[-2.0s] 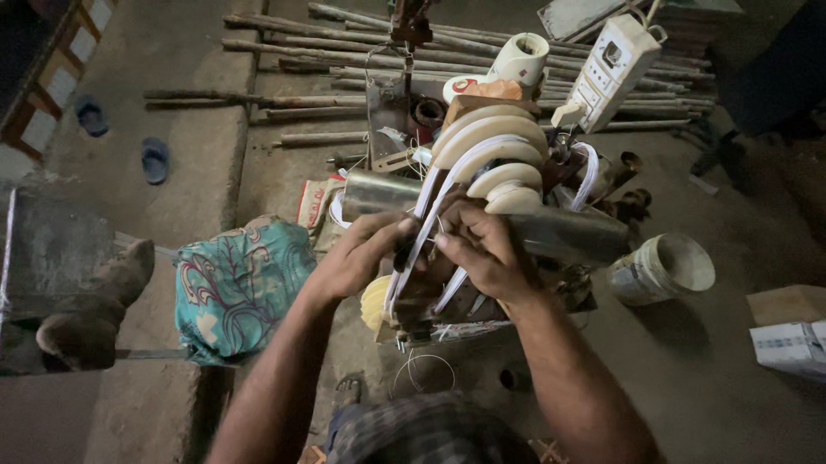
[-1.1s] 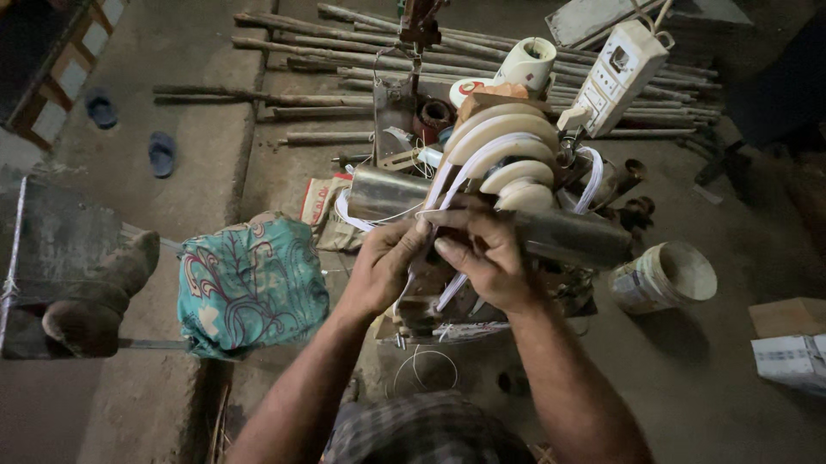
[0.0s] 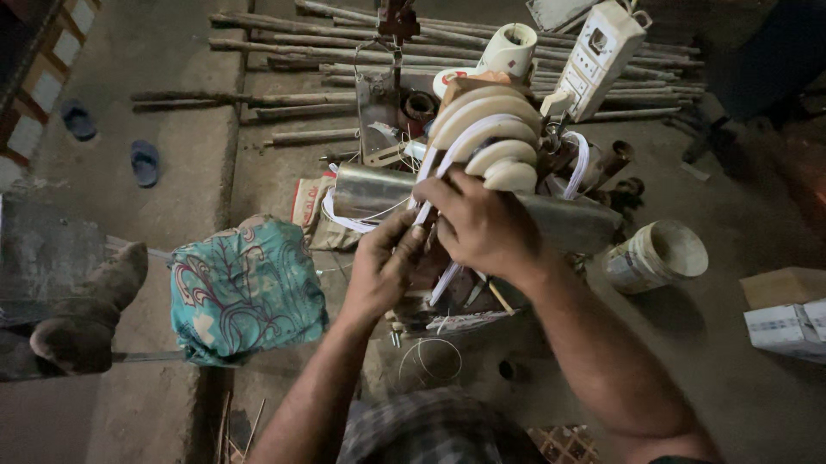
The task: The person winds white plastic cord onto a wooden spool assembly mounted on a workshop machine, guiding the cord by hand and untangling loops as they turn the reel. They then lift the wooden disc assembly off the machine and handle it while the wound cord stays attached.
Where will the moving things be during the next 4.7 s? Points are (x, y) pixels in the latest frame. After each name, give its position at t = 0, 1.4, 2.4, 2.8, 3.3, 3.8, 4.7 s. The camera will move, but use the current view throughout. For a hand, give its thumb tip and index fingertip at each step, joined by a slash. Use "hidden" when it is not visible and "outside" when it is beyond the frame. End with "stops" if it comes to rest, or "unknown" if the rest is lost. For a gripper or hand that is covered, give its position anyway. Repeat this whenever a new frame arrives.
wooden winding arm with stepped cream discs: (480, 155) (378, 216) (525, 197) (517, 264) (519, 295) (492, 302) (498, 294)
wound loops of white cord: (426, 200) (432, 231) (524, 211) (528, 265) (542, 300) (523, 304) (529, 298)
left hand: (421, 232)/(429, 221) (385, 257)/(382, 249) (304, 300)/(306, 301) (314, 294)/(320, 301) (307, 254)/(309, 266) (343, 256)/(344, 260) (415, 156)/(420, 142)
right hand: (437, 220)/(425, 194) (565, 277)/(564, 274) (543, 232)/(558, 200) (610, 243)/(602, 229) (624, 273)/(613, 262) (625, 304)/(602, 287) (547, 440)/(538, 448)

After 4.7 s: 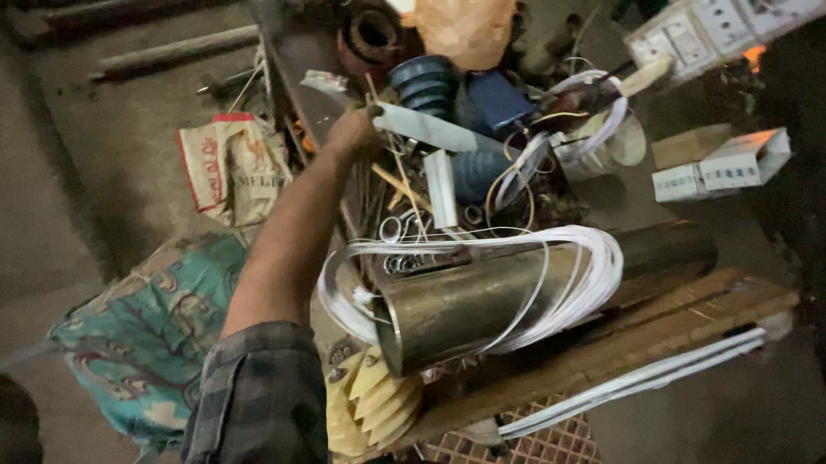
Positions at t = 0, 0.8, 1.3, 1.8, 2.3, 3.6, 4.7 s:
wooden winding arm with stepped cream discs: (581, 367) (566, 332) stops
wound loops of white cord: (632, 384) (618, 360) stops
short piece of white cord: hidden (450, 168) outside outside outside (543, 430) outside
left hand: (387, 137)/(387, 109) (444, 62)/(455, 19) outside/(339, 424) outside outside/(520, 450) (522, 435)/(508, 423) outside
right hand: (592, 426)/(578, 427) (594, 429)/(587, 431) outside outside outside (546, 409)/(534, 404) (487, 340)/(483, 328)

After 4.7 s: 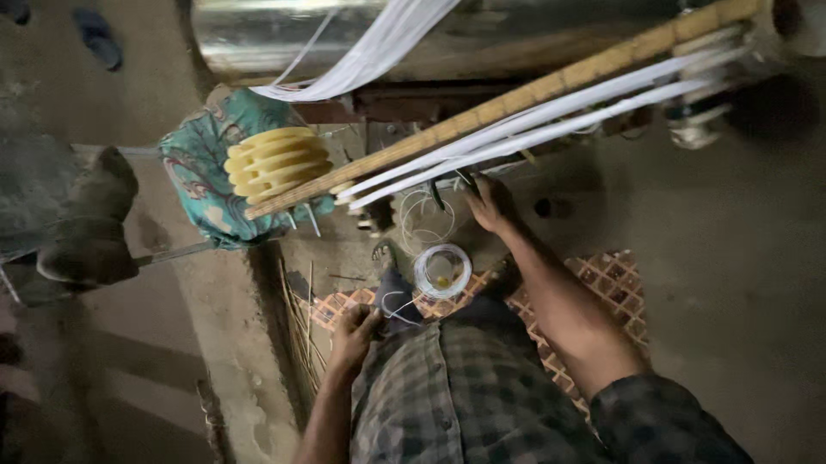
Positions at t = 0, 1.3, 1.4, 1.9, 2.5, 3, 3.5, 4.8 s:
short piece of white cord: (398, 307) (557, 182) (564, 176) hidden hidden hidden hidden (531, 186)
dark metal pliers: (467, 183) (642, 212) (620, 206) hidden hidden hidden hidden hidden
left hand: (381, 305)/(384, 310) (541, 118)/(537, 114) (545, 102)/(542, 95) (548, 84)/(539, 75) (570, 109)/(559, 90) (498, 123)/(496, 120) (548, 186)/(538, 189) (511, 205)/(513, 196)
right hand: (454, 180)/(460, 174) (630, 233)/(621, 200) (602, 220)/(590, 193) (573, 147)/(557, 148) (571, 124)/(563, 115) (552, 122)/(550, 104) (564, 103)/(564, 82) (535, 179)/(533, 170)

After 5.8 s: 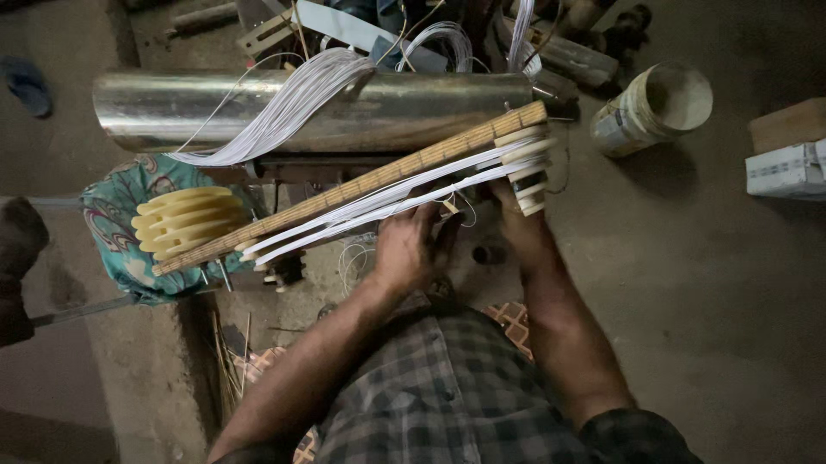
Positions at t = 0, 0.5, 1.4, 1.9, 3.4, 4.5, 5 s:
wooden winding arm with stepped cream discs: (374, 184) (374, 184) (374, 184) (374, 184) (279, 44) (266, 68) (272, 66)
wound loops of white cord: (387, 204) (387, 204) (387, 204) (387, 204) (322, 107) (325, 127) (336, 134)
short piece of white cord: (465, 213) (468, 215) (473, 218) (475, 216) (435, 235) (435, 235) hidden
left hand: (449, 233)/(443, 205) (433, 230)/(444, 195) (448, 210)/(452, 184) (456, 209)/(456, 178) (329, 141)/(314, 112) (340, 151)/(320, 151) (340, 160)/(314, 150)
right hand: (492, 176)/(494, 159) (480, 214)/(476, 189) (475, 186)/(469, 184) (487, 185)/(488, 158) (347, 92)/(344, 80) (374, 111)/(358, 105) (376, 123)/(362, 112)

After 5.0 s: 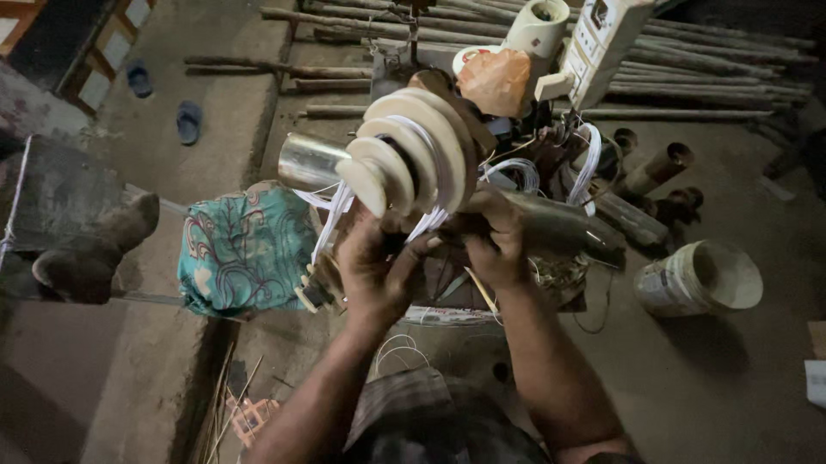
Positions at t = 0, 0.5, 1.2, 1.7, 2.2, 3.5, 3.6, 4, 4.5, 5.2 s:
wooden winding arm with stepped cream discs: (400, 168) (378, 175) (385, 190) (383, 180) (383, 174) (328, 195) (322, 198) (376, 191) (417, 193) (398, 219)
wound loops of white cord: (430, 222) (415, 223) (415, 241) (414, 233) (409, 230) hidden hidden (410, 241) (340, 220) (323, 234)
left hand: (432, 239)/(417, 228) (416, 244)/(403, 223) (419, 253)/(406, 231) (409, 250)/(397, 226) (409, 250)/(406, 234) (385, 243)/(381, 228) (381, 244)/(376, 229) (411, 262)/(402, 243) (283, 222)/(263, 183) (311, 341)/(275, 290)
right hand: (461, 222)/(456, 212) (443, 216)/(450, 209) (440, 233)/(438, 220) (423, 248)/(423, 225) (425, 234)/(418, 222) (386, 243)/(387, 228) (390, 246)/(392, 231) (431, 234)/(423, 216) (473, 206)/(463, 175) (503, 220)/(484, 215)

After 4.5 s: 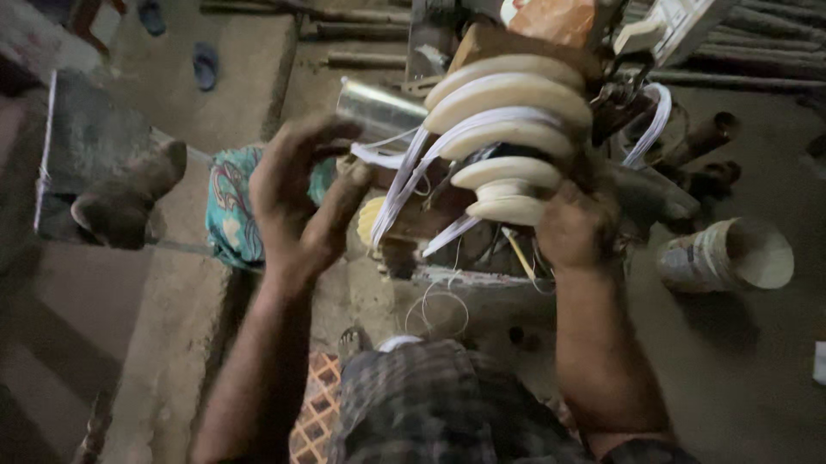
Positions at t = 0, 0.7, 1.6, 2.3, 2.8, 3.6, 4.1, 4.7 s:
wooden winding arm with stepped cream discs: (497, 148) (475, 178) (319, 201) (333, 190) (324, 188) (360, 173) (370, 182) (370, 183)
wound loops of white cord: (413, 174) (395, 193) hidden hidden (284, 181) (336, 169) (348, 177) (349, 180)
dark metal pliers: hidden hidden hidden hidden (649, 250) (489, 193) (508, 223) (491, 199)
left hand: (365, 173)/(342, 126) (400, 306)/(367, 249) (247, 216)/(253, 159) (238, 230)/(265, 172) (240, 243)/(283, 191) (356, 241)/(318, 160) (367, 258)/(329, 166) (371, 258)/(333, 179)
right hand: (565, 166)/(558, 129) (592, 183)/(571, 177) (514, 301)/(507, 286) (532, 257)/(546, 238) (638, 251)/(632, 253) (530, 268)/(526, 207) (564, 296)/(543, 271) (555, 269)/(545, 219)

